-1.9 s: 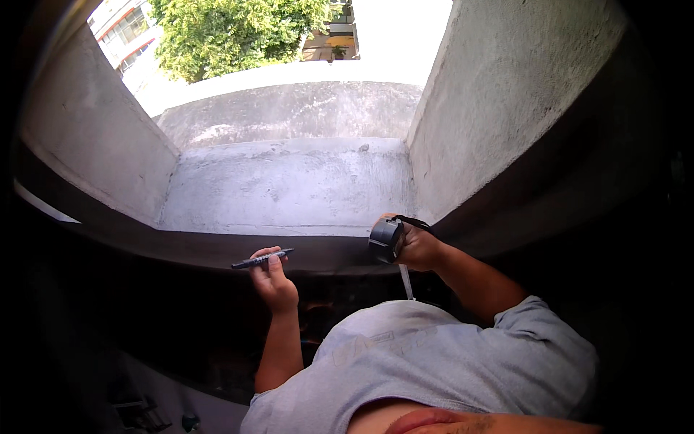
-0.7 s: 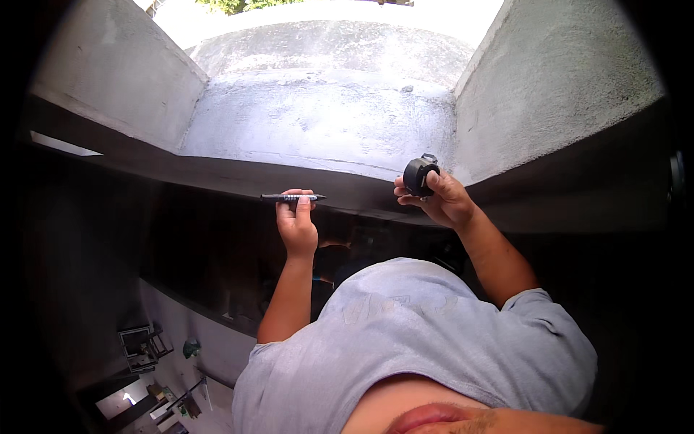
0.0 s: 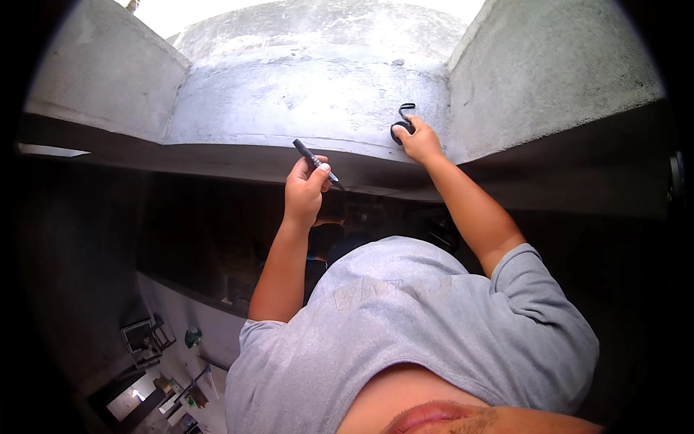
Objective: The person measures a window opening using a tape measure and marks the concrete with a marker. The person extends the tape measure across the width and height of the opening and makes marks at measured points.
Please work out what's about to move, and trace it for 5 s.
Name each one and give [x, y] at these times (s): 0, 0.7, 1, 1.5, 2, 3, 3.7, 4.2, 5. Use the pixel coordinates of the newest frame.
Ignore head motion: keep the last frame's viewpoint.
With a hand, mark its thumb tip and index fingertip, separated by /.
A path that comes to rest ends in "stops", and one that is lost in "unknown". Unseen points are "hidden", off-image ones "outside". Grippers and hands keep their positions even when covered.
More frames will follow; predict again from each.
black tape measure with wrist strap: [401, 131] [409, 131] [409, 131] [409, 131] [409, 131] [409, 131] [409, 131] [413, 131] [336, 181]
black marker pen: [318, 164] [360, 178] [348, 165] [350, 159] [386, 189] hidden hidden hidden hidden
left hand: [326, 165]/[327, 159] [364, 186]/[358, 180] [350, 164]/[350, 160] [346, 158]/[347, 151] [392, 193]/[389, 188] [373, 193]/[369, 194] [366, 187]/[361, 197] [415, 148]/[418, 123] [333, 169]/[346, 167]
right hand: [398, 125]/[409, 119] [364, 156]/[368, 162] [395, 145]/[391, 143] [380, 168]/[379, 163] [398, 199]/[399, 201] [449, 261]/[448, 264] [438, 263]/[439, 260] [415, 200]/[417, 209] [397, 148]/[401, 141]

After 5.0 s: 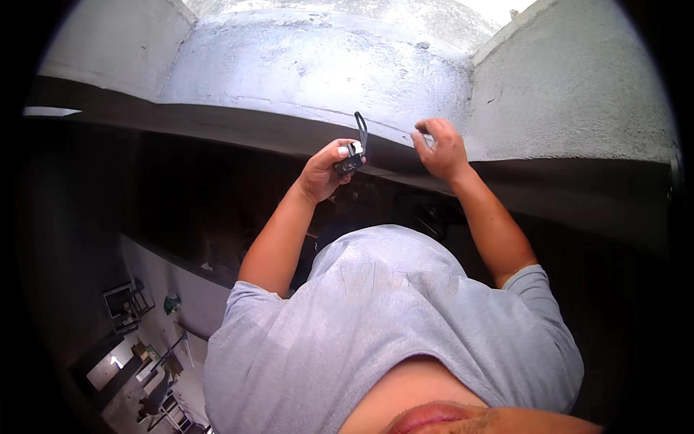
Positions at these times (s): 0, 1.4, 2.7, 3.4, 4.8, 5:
black tape measure with wrist strap: [349, 161] [302, 232] [316, 238] hidden hidden hidden
left hand: [344, 147]/[358, 146] [308, 237]/[301, 231] [321, 244]/[322, 233] [324, 226]/[333, 229] [344, 119]/[329, 101] [343, 119]/[328, 101]
right hand: [415, 135]/[420, 129] [414, 141]/[414, 114] [425, 116]/[428, 94] [423, 117]/[427, 95] [400, 137]/[413, 117] [401, 136]/[412, 117]

